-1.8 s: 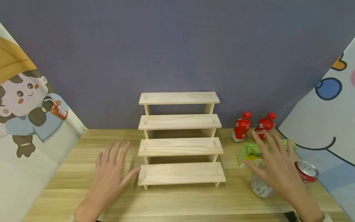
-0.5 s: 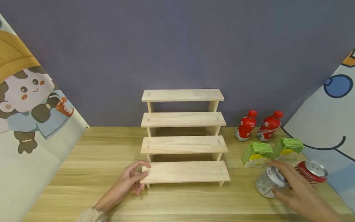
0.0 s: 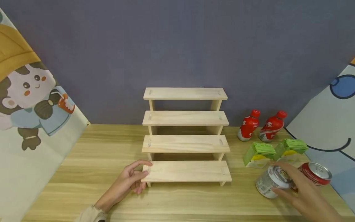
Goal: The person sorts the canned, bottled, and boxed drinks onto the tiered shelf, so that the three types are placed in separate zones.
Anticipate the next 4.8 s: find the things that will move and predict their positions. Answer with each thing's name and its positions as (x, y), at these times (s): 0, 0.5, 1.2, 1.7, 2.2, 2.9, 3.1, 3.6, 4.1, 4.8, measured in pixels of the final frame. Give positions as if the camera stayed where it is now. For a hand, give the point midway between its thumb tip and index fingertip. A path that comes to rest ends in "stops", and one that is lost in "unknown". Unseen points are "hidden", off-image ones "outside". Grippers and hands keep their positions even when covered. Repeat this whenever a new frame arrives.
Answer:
silver soda can: (272, 181) (269, 179) (266, 173) (261, 164) (253, 155) (242, 143) (238, 140) (222, 119) (208, 108) (188, 91)
right hand: (273, 177) (273, 179) (271, 174) (265, 165) (257, 155) (244, 142) (242, 137) (226, 117) (211, 104) (189, 84)

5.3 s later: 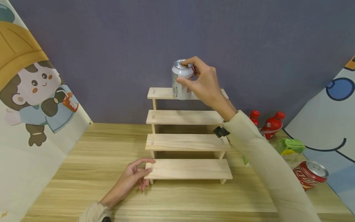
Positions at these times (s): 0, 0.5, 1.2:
silver soda can: (183, 80) (175, 78) (175, 77)
right hand: (181, 71) (173, 67) (172, 67)

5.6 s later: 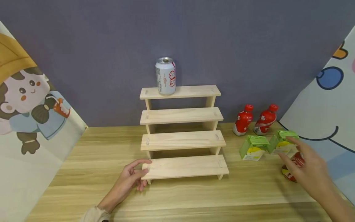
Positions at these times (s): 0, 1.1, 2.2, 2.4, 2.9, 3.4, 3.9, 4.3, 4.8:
red cola can: (293, 167) (296, 167) (299, 166) (298, 166) (298, 165) (299, 165) (295, 161) (292, 157) (286, 148)
right hand: (287, 145) (302, 156) (311, 161) (310, 161) (310, 163) (310, 161) (306, 157) (303, 155) (293, 148)

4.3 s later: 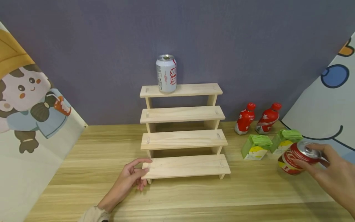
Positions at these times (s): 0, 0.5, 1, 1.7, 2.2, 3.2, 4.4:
red cola can: (298, 158) (291, 149) (280, 139) (264, 122) (251, 107) (227, 83) (206, 73)
right hand: (307, 155) (298, 148) (284, 137) (267, 123) (254, 106) (229, 77) (206, 60)

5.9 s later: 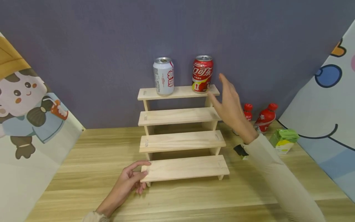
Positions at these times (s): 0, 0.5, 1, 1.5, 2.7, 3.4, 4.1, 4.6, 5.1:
green juice carton: (250, 150) (250, 150) (250, 150) (250, 150) (251, 147) (251, 147) (250, 147) (245, 146) (243, 142)
right hand: (217, 83) (235, 117) (244, 128) (247, 139) (253, 142) (253, 142) (254, 142) (249, 142) (250, 136)

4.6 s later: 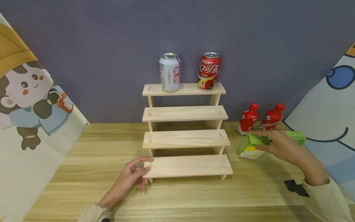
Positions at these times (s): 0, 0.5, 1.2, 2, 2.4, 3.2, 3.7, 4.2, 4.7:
green juice carton: (253, 146) (252, 140) (248, 126) (224, 117) (212, 114) (187, 106) (173, 101) (167, 100) (167, 100)
right hand: (254, 142) (256, 136) (255, 126) (230, 114) (216, 110) (187, 100) (169, 93) (163, 90) (164, 92)

